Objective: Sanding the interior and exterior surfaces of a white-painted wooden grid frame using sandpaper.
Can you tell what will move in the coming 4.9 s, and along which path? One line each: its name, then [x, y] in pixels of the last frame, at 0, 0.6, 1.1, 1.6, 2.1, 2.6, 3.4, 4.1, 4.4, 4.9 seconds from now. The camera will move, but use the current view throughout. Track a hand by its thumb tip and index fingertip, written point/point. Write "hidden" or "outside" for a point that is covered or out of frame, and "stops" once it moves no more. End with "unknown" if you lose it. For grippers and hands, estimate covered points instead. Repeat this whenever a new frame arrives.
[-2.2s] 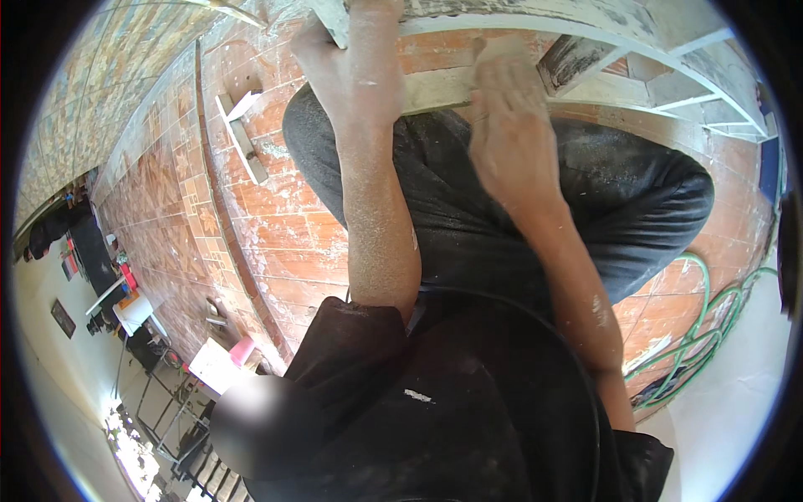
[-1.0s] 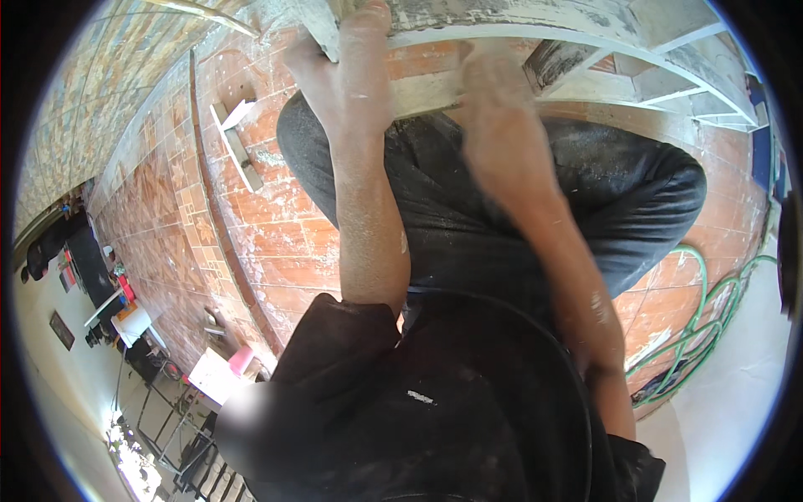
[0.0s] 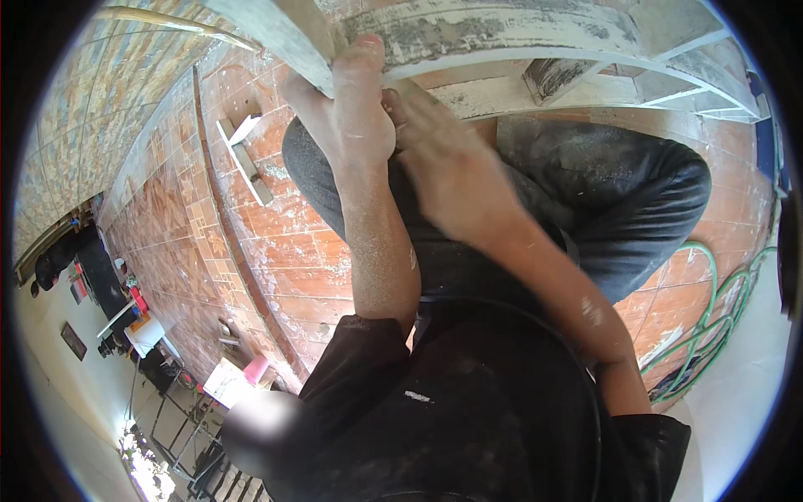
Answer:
white-painted wooden grid frame: [590, 33] [548, 21] [532, 17] [523, 12] [547, 21] [548, 31] [540, 30] [528, 17] [522, 19] [531, 22]
reddish-brown sandpaper piece: [404, 100] [539, 151] [601, 196] [603, 198] [484, 77] [482, 162] [615, 94] [590, 79] [567, 98] [605, 87]
left hand: [361, 33]/[354, 34] [361, 35]/[371, 54] [351, 53]/[341, 64] [353, 40]/[336, 33] [358, 48]/[336, 31] [316, 61]/[303, 45] [300, 56]/[311, 33] [296, 42]/[315, 25] [287, 51]/[308, 33] [308, 52]/[320, 33]
right hand: [415, 150]/[403, 121] [562, 194]/[552, 168] [648, 199]/[625, 187] [651, 199]/[625, 187] [470, 133]/[469, 96] [489, 204]/[495, 177] [608, 119]/[607, 103] [590, 112]/[575, 75] [569, 123]/[555, 95] [587, 103]/[578, 77]

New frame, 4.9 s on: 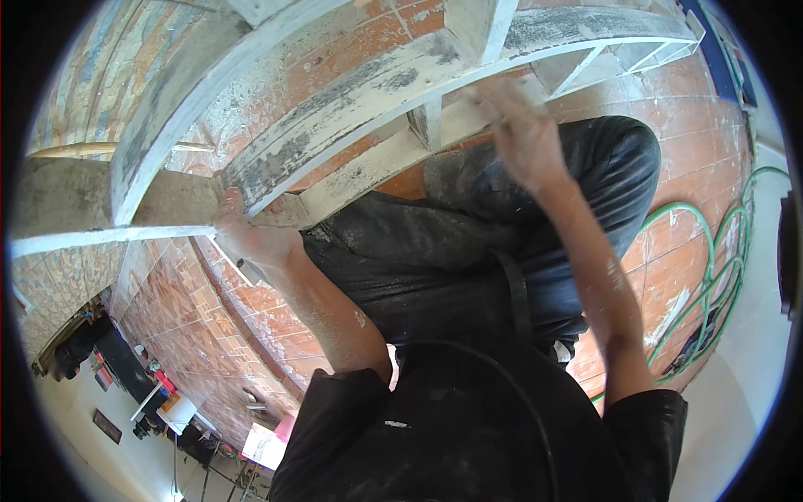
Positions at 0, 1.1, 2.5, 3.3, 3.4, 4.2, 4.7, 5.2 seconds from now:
white-painted wooden grid frame: [399, 75] [382, 73] [360, 73] [370, 72] [365, 78] [369, 80] [381, 70] [382, 82]
reddish-brown sandpaper piece: [502, 98] [518, 86] [482, 113] [522, 97] [476, 123] [474, 130] [487, 86] [467, 124]
left hand: [226, 192]/[233, 165] [215, 183]/[228, 162] [199, 193]/[218, 171] [211, 180]/[231, 161] [210, 186]/[230, 160] [217, 181]/[236, 160] [210, 178]/[231, 148] [214, 184]/[235, 157]
right hand: [491, 122]/[471, 101] [509, 112]/[485, 91] [484, 133]/[466, 115] [512, 117]/[504, 96] [488, 137]/[475, 115] [481, 149]/[448, 131] [499, 104]/[472, 82] [473, 123]/[438, 110]

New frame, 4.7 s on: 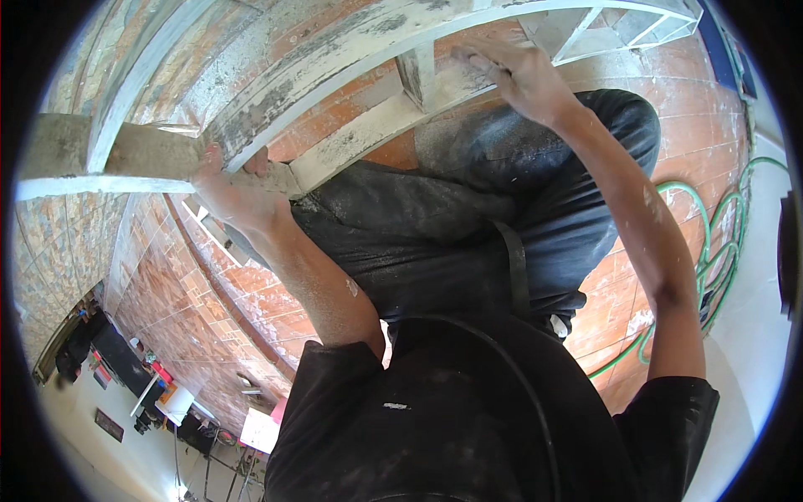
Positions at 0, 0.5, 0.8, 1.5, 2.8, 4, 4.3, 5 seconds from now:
white-painted wooden grid frame: [370, 38] [370, 50] [367, 45] [365, 49] [371, 90] [445, 14] [404, 38] [395, 42]
reddish-brown sandpaper piece: [479, 56] [459, 94] [449, 71] [548, 108] [541, 154] [535, 69] [540, 74] [552, 67]
left hand: [191, 154]/[213, 123] [195, 159]/[217, 131] [187, 162]/[213, 137] [182, 191]/[208, 149] [164, 229]/[160, 191] [235, 143]/[237, 139] [251, 132]/[264, 141] [254, 135]/[264, 136]
right hand: [492, 74]/[464, 52] [465, 93]/[428, 79] [456, 83]/[424, 64] [579, 97]/[574, 88] [521, 165]/[526, 147] [536, 65]/[535, 57] [531, 70]/[532, 58] [541, 69]/[547, 78]

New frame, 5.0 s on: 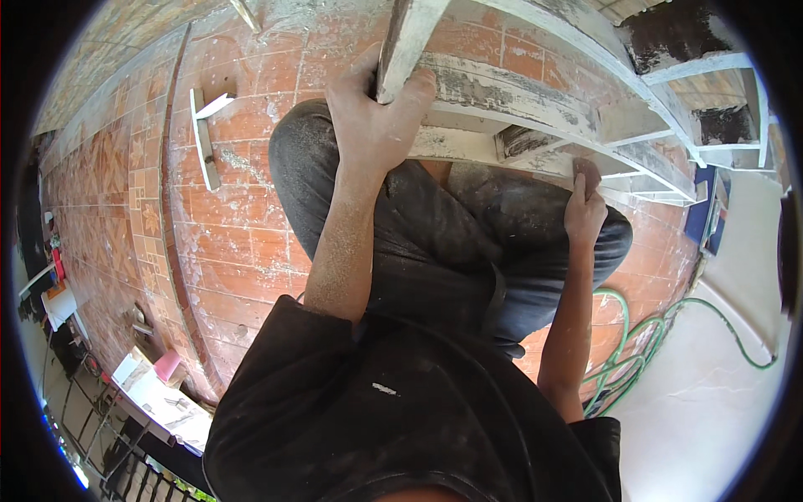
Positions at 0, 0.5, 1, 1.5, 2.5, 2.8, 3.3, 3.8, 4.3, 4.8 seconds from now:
white-painted wooden grid frame: [577, 119] [583, 121] [583, 117] [572, 118] [515, 84] [512, 85] [504, 90] [475, 87] [464, 80] [461, 77]
reddish-brown sandpaper piece: [586, 174] [582, 178] [566, 183] [562, 165] [547, 149] [519, 153] [514, 160] [519, 227] [614, 262] [621, 283]
left hand: [421, 75]/[411, 81] [425, 73]/[418, 76] [418, 72]/[412, 76] [398, 72]/[396, 87] [353, 52]/[361, 50] [346, 47]/[362, 47] [349, 50]/[364, 55] [301, 65]/[316, 45] [286, 57]/[309, 35] [290, 47]/[334, 41]
right hand: [581, 172]/[575, 179] [571, 179]/[572, 184] [558, 185]/[563, 176] [562, 167]/[567, 157] [533, 157]/[523, 159] [530, 158]/[523, 166] [521, 159]/[517, 156] [505, 239]/[492, 249] [606, 268]/[600, 250] [620, 290]/[613, 281]

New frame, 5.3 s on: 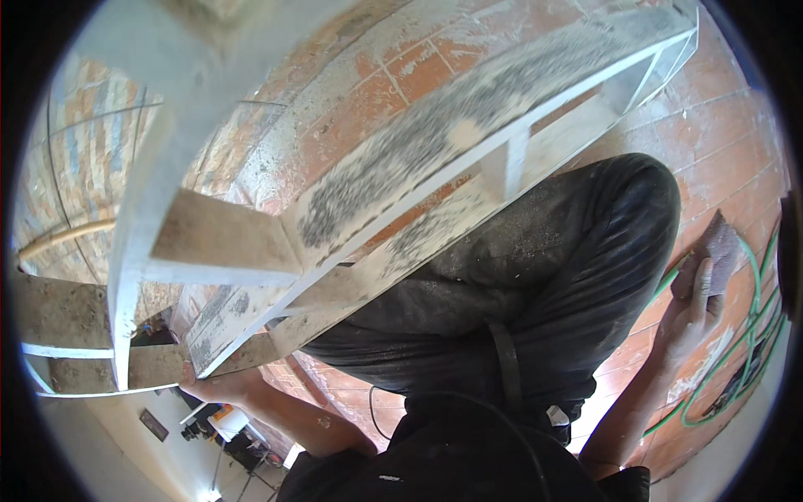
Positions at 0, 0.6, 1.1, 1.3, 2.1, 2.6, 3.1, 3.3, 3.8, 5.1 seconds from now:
white-painted wooden grid frame: [295, 232] [274, 266] [261, 294] [283, 271] [242, 312] [256, 317] [264, 316] [266, 318] [256, 328] [246, 347]
reddish-brown sandpaper piece: [713, 254] [617, 220] [470, 186] [472, 192] [455, 185] [494, 183] [435, 223] [447, 216] [513, 170] [480, 195]
left hand: [178, 366]/[180, 325] [179, 384]/[176, 357] [178, 406]/[166, 387] [187, 450]/[167, 413] [121, 305]/[153, 264] [140, 334]/[169, 307] [136, 328]/[165, 299] [139, 337]/[169, 306] [142, 340]/[173, 312] [152, 348]/[178, 328]
right hand: [706, 267]/[707, 246] [602, 233]/[609, 213] [452, 192]/[451, 180] [458, 195]/[458, 186] [444, 201]/[441, 184] [490, 207]/[480, 183] [449, 256]/[433, 228] [472, 228]/[461, 197] [508, 187]/[496, 163] [451, 206]/[480, 200]

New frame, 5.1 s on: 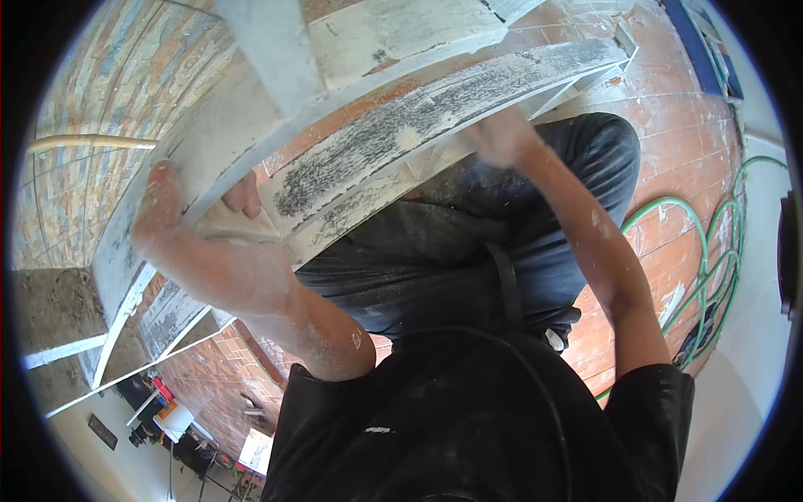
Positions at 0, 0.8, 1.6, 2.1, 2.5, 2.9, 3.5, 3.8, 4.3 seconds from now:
white-painted wooden grid frame: [295, 191] [294, 189] [300, 175] [312, 173] [305, 172] stops
reddish-brown sandpaper piece: [477, 133] [460, 153] [464, 143] [475, 140] [482, 129] [500, 122] [494, 124] [452, 162] [484, 134]
left hand: [146, 179]/[190, 166] [135, 181]/[189, 157] [129, 186]/[195, 158] [133, 184]/[198, 153] [137, 167]/[195, 148] [137, 175]/[201, 147] [127, 174]/[196, 143] [128, 180]/[193, 149] [132, 194]/[188, 161]
right hand: [453, 137]/[473, 140] [478, 129]/[489, 134] [470, 148]/[477, 150] [457, 126]/[464, 126] [465, 116]/[466, 119] [472, 120]/[478, 123] [470, 134]/[478, 137] [453, 159]/[464, 162] [476, 130]/[487, 135]

